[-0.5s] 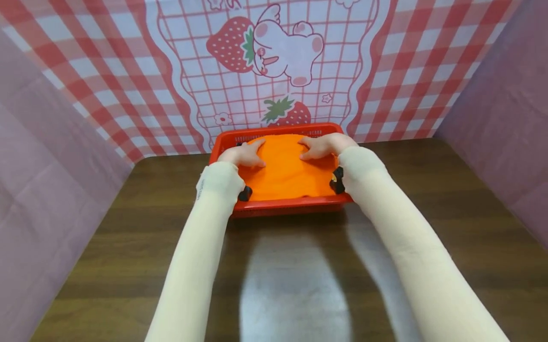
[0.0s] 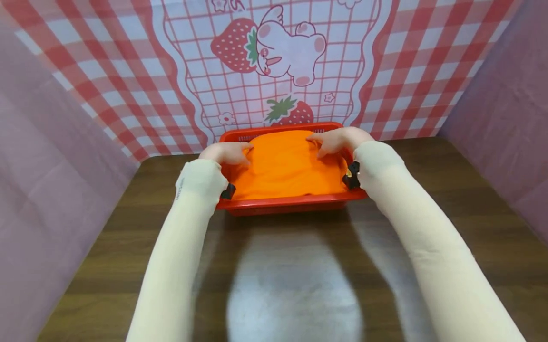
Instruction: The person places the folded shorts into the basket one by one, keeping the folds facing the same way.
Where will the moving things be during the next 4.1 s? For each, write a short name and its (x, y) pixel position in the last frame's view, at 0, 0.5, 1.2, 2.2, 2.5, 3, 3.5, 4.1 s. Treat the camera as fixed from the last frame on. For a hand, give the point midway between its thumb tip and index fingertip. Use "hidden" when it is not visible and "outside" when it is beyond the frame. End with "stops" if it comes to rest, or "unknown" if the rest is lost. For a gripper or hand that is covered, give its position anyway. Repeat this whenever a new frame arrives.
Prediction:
left hand: (259, 156) (259, 176) (258, 187) (262, 189) (260, 194) stops
right hand: (314, 149) (321, 159) (327, 173) (331, 178) (333, 183) (336, 191) (339, 192) unknown

